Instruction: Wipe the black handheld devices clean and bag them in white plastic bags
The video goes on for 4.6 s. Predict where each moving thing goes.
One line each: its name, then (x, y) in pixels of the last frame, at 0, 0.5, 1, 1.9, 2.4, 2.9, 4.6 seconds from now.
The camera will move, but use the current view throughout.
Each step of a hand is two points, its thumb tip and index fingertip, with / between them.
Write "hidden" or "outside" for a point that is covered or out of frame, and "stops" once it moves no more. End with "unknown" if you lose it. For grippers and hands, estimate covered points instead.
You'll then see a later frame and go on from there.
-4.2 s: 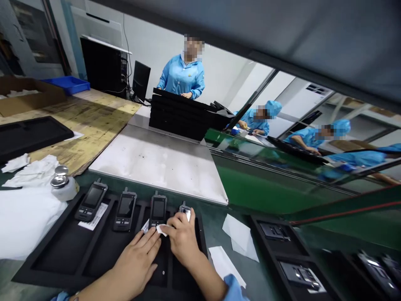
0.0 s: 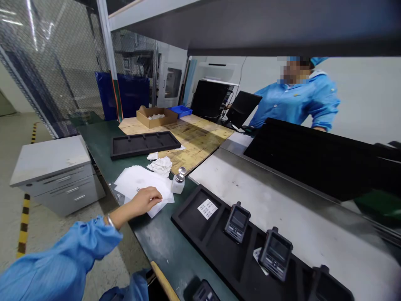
black handheld device: hidden hidden outside outside (215, 292) hidden hidden
white plastic bag: (155, 201) (151, 206) (169, 248) (181, 272) (199, 277) hidden (204, 201)
left hand: (163, 205)/(163, 205) (160, 210)/(158, 213) (205, 285)/(202, 290) outside (215, 288)/(231, 255) unknown

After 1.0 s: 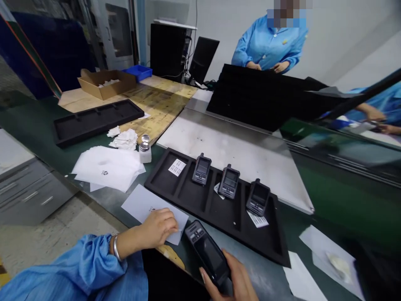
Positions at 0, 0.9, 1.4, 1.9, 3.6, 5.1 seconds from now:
black handheld device: (207, 252) (201, 250) (192, 228) hidden hidden hidden
white plastic bag: (152, 212) (164, 225) (178, 222) hidden (175, 164) (175, 164)
left hand: (177, 228)/(177, 231) (194, 243)/(193, 246) (184, 226)/(192, 198) unknown
right hand: (206, 267)/(221, 250) (195, 257)/(201, 229) (188, 252)/(201, 206) (197, 227)/(199, 204) unknown

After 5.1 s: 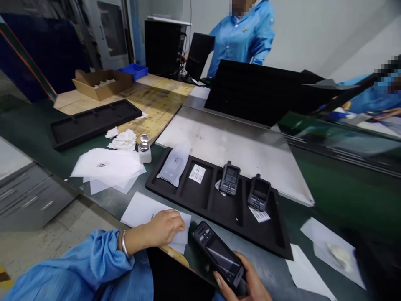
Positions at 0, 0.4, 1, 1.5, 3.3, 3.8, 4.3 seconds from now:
black handheld device: hidden (218, 250) (209, 257) (214, 252) hidden hidden hidden
black handheld device: (230, 179) (230, 179) (230, 179) (230, 179) (254, 190) (228, 263) (232, 267)
white plastic bag: (154, 219) (157, 219) (160, 219) (168, 220) (205, 176) stops
white plastic bag: hidden hidden hidden hidden (182, 234) (182, 234) (167, 221)
left hand: (183, 227)/(182, 231) (189, 229)/(190, 234) (192, 230)/(192, 235) (206, 237)/(204, 242) (245, 205)/(255, 167) (215, 252)/(223, 234) (190, 235)/(189, 238)

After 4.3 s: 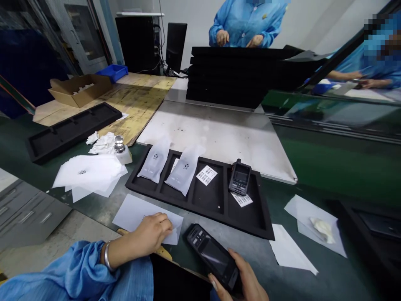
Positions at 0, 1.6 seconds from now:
white plastic bag: (147, 219) (147, 229)

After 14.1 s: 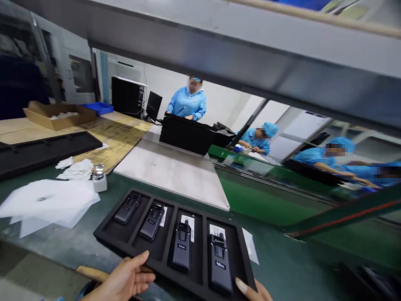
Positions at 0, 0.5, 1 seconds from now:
black foam tray with four devices: (175, 244) (150, 236) (160, 234)
left hand: (150, 249)/(150, 261) (101, 214)/(100, 208) (117, 217)/(116, 205)

